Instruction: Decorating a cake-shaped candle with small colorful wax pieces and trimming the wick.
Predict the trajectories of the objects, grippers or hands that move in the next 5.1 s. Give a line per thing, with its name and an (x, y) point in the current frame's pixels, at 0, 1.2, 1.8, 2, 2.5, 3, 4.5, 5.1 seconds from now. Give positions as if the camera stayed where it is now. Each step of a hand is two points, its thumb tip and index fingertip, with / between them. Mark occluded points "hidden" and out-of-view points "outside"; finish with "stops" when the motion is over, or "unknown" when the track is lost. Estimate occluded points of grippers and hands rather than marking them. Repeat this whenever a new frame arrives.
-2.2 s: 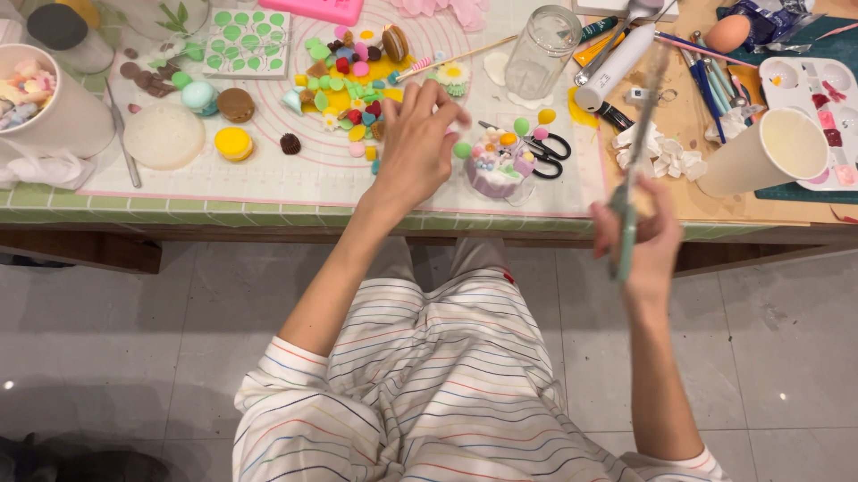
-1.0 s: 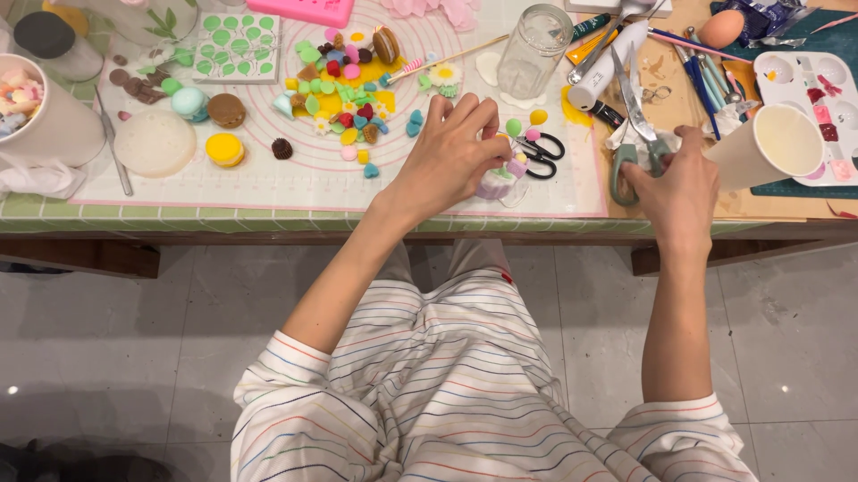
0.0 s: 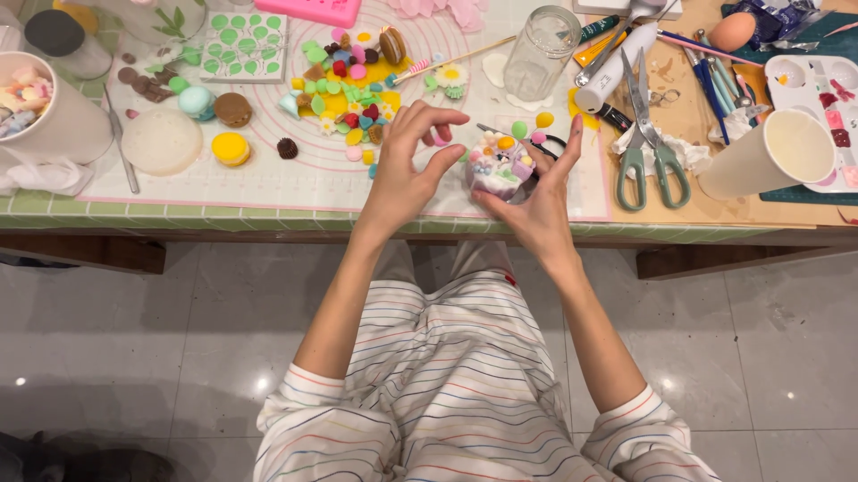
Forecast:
purple cake-shaped candle: (501, 170) (708, 26) (690, 46) (696, 46) (700, 44) (735, 26) outside (605, 32)
left hand: (464, 152)/(464, 125) (669, 93)/(672, 90) (627, 105)/(632, 80) (624, 111)/(634, 83) (625, 105)/(635, 89) (604, 61)/outside outside (543, 78)/outside
right hand: (476, 195)/(580, 119) (744, 56)/(698, 8) (665, 86)/outside (667, 86)/outside (675, 85)/outside (760, 59)/outside (647, 103)/(656, 89) (581, 94)/(577, 76)

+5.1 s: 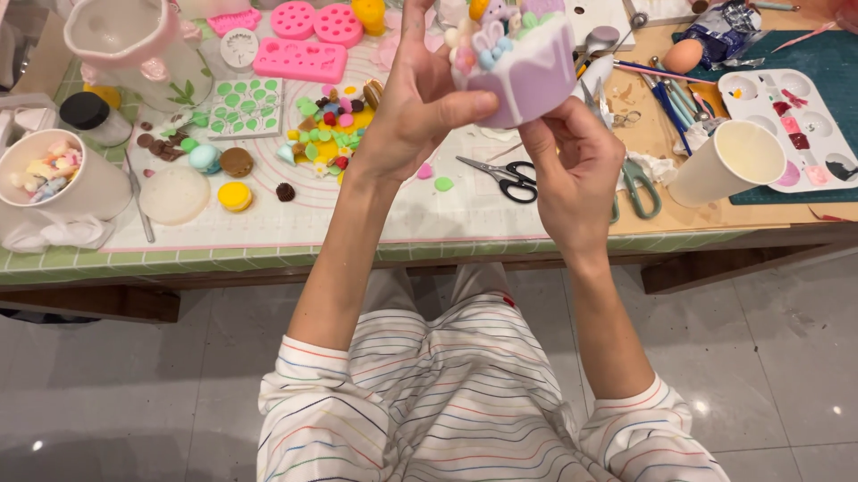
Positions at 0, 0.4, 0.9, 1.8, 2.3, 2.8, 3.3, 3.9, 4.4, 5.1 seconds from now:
purple cake-shaped candle: (516, 67) (529, 107) (546, 137) (551, 148) (547, 154) (514, 118) (494, 100) (494, 93) (475, 80) (440, 92)
large green-handled scissors: (629, 167) (629, 167) (629, 167) (629, 167) (629, 167) (629, 167) (629, 167) (629, 167) (629, 167) (608, 152)
left hand: (487, 107)/outside (498, 166)/outside (508, 201)/(486, 10) (508, 213)/(498, 22) (501, 220)/(491, 31) (477, 162)/(472, 26) (455, 132)/(458, 32) (454, 129)/(447, 14) (439, 108)/(438, 25) (437, 138)/(348, 10)
right hand: (524, 119)/(522, 105) (534, 143)/(537, 116) (558, 162)/(552, 159) (563, 175)/(554, 176) (548, 189)/(540, 179) (532, 151)/(515, 160) (516, 126)/(498, 129) (515, 122)/(498, 127) (542, 119)/(527, 110) (599, 197)/(643, 179)

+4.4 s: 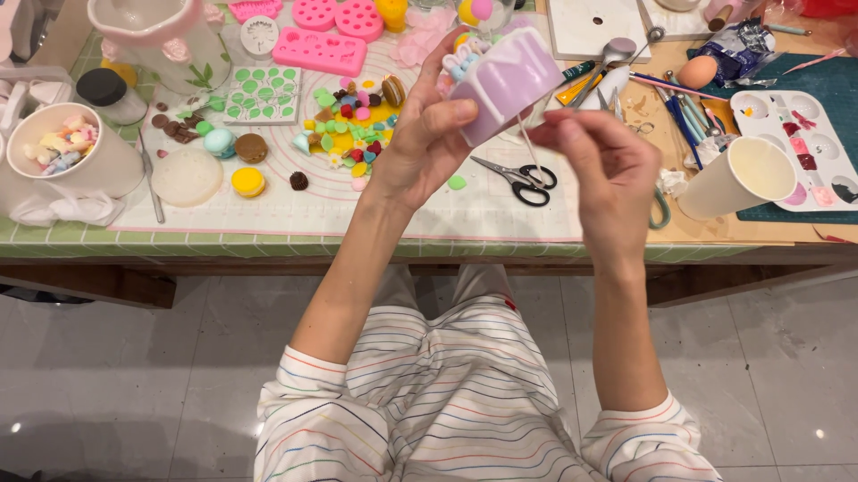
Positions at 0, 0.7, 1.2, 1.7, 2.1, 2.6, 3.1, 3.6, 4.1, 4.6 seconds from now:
purple cake-shaped candle: (501, 83) (466, 93) (455, 82) (434, 82) (458, 95) (470, 100) (476, 97) (474, 93) (458, 82) (474, 110)
large green-handled scissors: (658, 205) (623, 161) (677, 138) (495, 234) (502, 201) (506, 204) (505, 203) (504, 201) (602, 177) (649, 236)
left hand: (466, 108)/(466, 26) (462, 138)/(379, 7) (450, 139)/(364, 17) (427, 122)/(410, 49) (445, 132)/(435, 66) (458, 138)/(431, 66) (466, 138)/(430, 63) (467, 133)/(429, 56) (450, 133)/(370, 11) (448, 160)/(401, 12)
right hand: (567, 125)/(551, 115) (611, 206)/(656, 191) (646, 196)/(640, 185) (467, 282)/(483, 280) (485, 236)/(509, 254) (485, 234)/(507, 259) (479, 233)/(507, 265) (478, 231)/(507, 264) (584, 215)/(617, 228) (594, 195)/(598, 180)

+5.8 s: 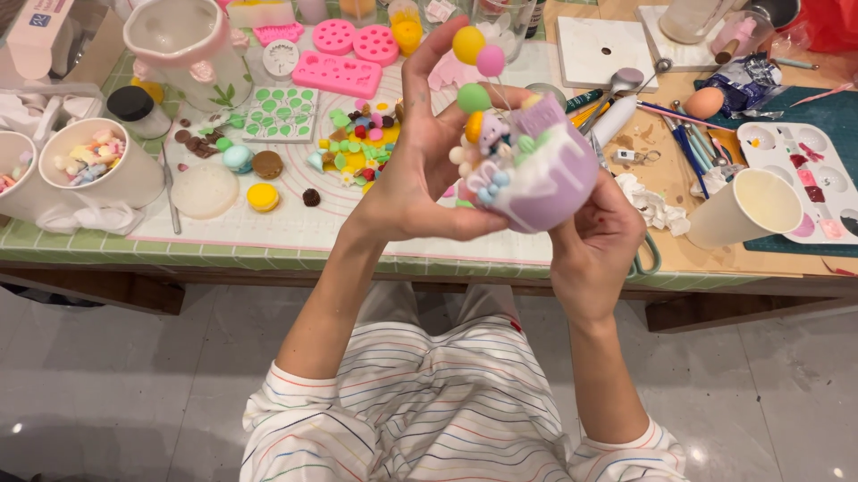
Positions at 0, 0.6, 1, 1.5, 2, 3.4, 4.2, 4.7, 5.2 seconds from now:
purple cake-shaped candle: (534, 167) (548, 231) (543, 175) (531, 147) (532, 149) (542, 153) (541, 146) (580, 145) (716, 45)
left hand: (502, 222)/(459, 28) (504, 284)/(555, 126) (492, 216)/(504, 25) (483, 192)/(500, 25) (485, 193)/(491, 34) (501, 205)/(469, 4) (495, 169)/(546, 17) (542, 166)/(584, 53) unknown
right hand: (546, 196)/(556, 167) (556, 216)/(566, 185) (550, 185)/(597, 171) (548, 181)/(579, 191) (549, 188)/(568, 175) (558, 193)/(558, 194) (620, 173)/(533, 136) (597, 193)/(558, 109) (804, 47)/(664, 47)

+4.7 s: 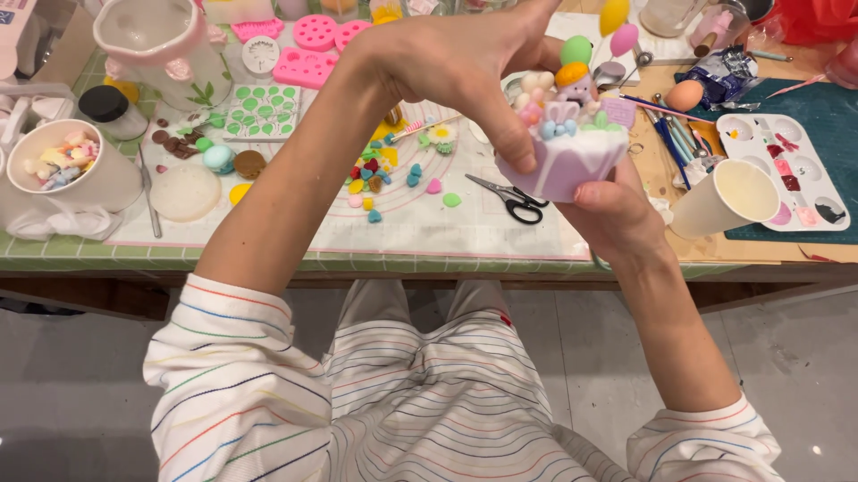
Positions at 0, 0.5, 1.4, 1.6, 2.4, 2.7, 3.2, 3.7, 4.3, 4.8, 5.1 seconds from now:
purple cake-shaped candle: (567, 141) (699, 40) outside outside (832, 189) (825, 169) (838, 136) (814, 124) (792, 128) (787, 121) (785, 113)
metal spoon: (600, 95) (600, 95) (600, 95) (600, 95) (611, 223) (599, 211) (694, 49) outside (664, 2) (658, 1) (655, 3)
right hand: (583, 189)/(545, 104) (784, 42)/(649, 42) outside outside outside/(810, 185) outside/(791, 169) outside/(801, 139) outside/(778, 131) (801, 133)/(772, 135) (819, 117)/(762, 127) (821, 107)/(756, 120)

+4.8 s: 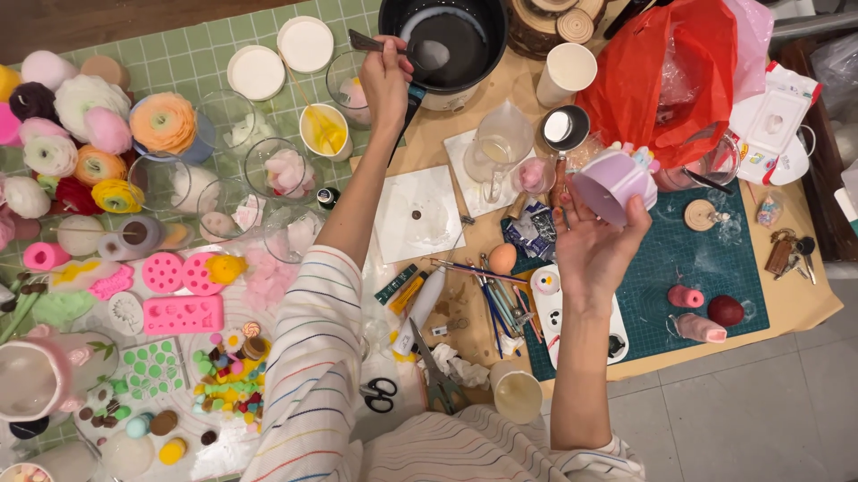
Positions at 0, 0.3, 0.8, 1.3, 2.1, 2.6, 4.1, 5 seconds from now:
purple cake-shaped candle: (615, 185) (611, 178) (623, 172) (619, 183) (623, 188) (617, 186) (610, 186) (687, 176)
metal spoon: (398, 50) (395, 50) (420, 61) (532, 159) (584, 174) (592, 174) (619, 161) (436, 85)
left hand: (389, 41)/(403, 47) (386, 40)/(401, 46) (393, 48)/(416, 56) (501, 134)/(519, 153) (566, 149)/(576, 173) (579, 151)/(584, 173) (630, 150)/(622, 154) (419, 87)/(436, 82)
right hand: (641, 202)/(596, 174) (641, 192)/(586, 167) (663, 185)/(594, 162) (650, 195)/(592, 177) (653, 198)/(593, 175) (648, 196)/(587, 177) (646, 193)/(586, 168) (715, 200)/(662, 162)

